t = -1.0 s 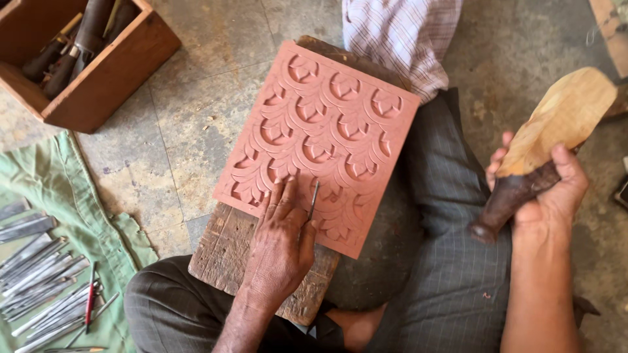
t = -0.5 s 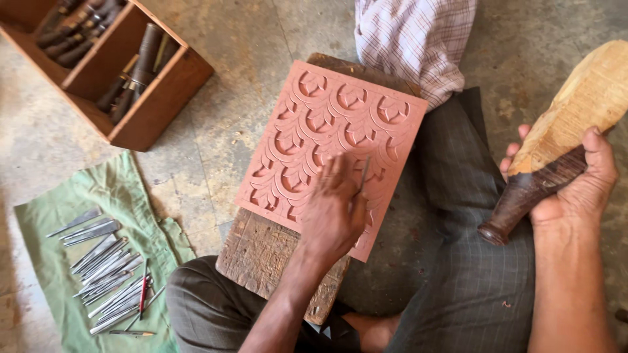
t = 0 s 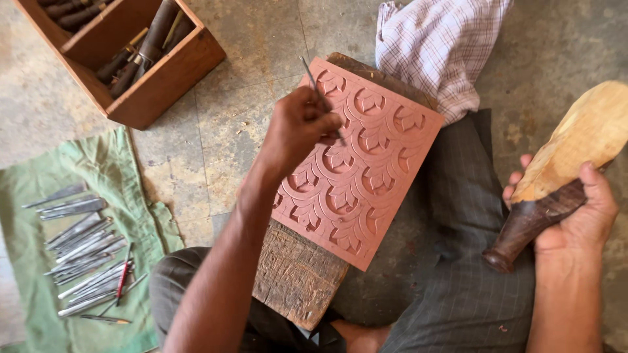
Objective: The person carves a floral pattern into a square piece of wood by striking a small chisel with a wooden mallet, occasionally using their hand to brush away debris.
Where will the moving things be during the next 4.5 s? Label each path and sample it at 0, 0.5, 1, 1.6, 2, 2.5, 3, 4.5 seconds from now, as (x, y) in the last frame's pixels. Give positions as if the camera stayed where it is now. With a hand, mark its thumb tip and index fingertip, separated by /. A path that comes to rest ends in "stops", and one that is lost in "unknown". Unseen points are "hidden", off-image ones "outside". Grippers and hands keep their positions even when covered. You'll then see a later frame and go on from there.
small thin metal chisel: (323, 100) (361, 101) (362, 102) (362, 102) (358, 102) (352, 100) (347, 100) (332, 109)
two-tone wooden mallet: (559, 172) (558, 174) (539, 169) (424, 58) (431, 35) (423, 41) (407, 48) (379, 38)
left hand: (333, 114)/(330, 113) (360, 122)/(361, 109) (361, 124)/(361, 113) (361, 125)/(354, 118) (358, 124)/(349, 119) (354, 126)/(345, 119) (347, 126)/(341, 121) (340, 130)/(331, 130)
right hand: (589, 170)/(548, 157) (574, 172)/(546, 155) (564, 167)/(526, 152) (441, 108)/(451, 42) (443, 88)/(454, 17) (445, 93)/(456, 17) (446, 89)/(443, 20) (416, 69)/(404, 19)

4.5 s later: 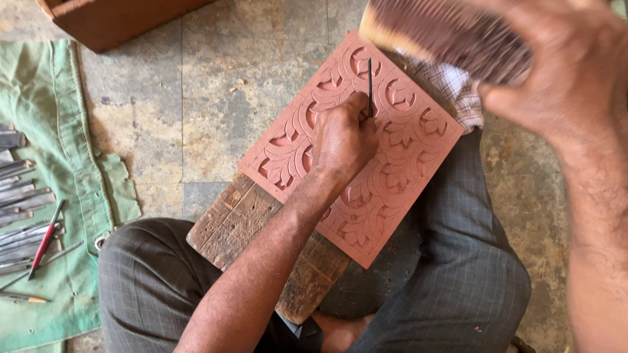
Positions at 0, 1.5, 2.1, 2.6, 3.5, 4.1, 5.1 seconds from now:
small thin metal chisel: (371, 98) (399, 103) (397, 103) (395, 103) (387, 100) (379, 106) (402, 189)
two-tone wooden mallet: (451, 35) (503, 80) (501, 63) (484, 73) (509, 51) (476, 59) (539, 225)
left hand: (373, 123)/(363, 121) (395, 129)/(393, 116) (393, 128)/(389, 118) (392, 127)/(382, 122) (385, 126)/(375, 123) (378, 133)/(368, 128) (416, 241)/(406, 236)
right hand: (475, 79)/(490, 23) (488, 143)/(529, 84) (481, 125)/(520, 64) (477, 130)/(517, 59) (481, 100)/(525, 32) (476, 118)/(513, 48) (573, 220)/(539, 197)

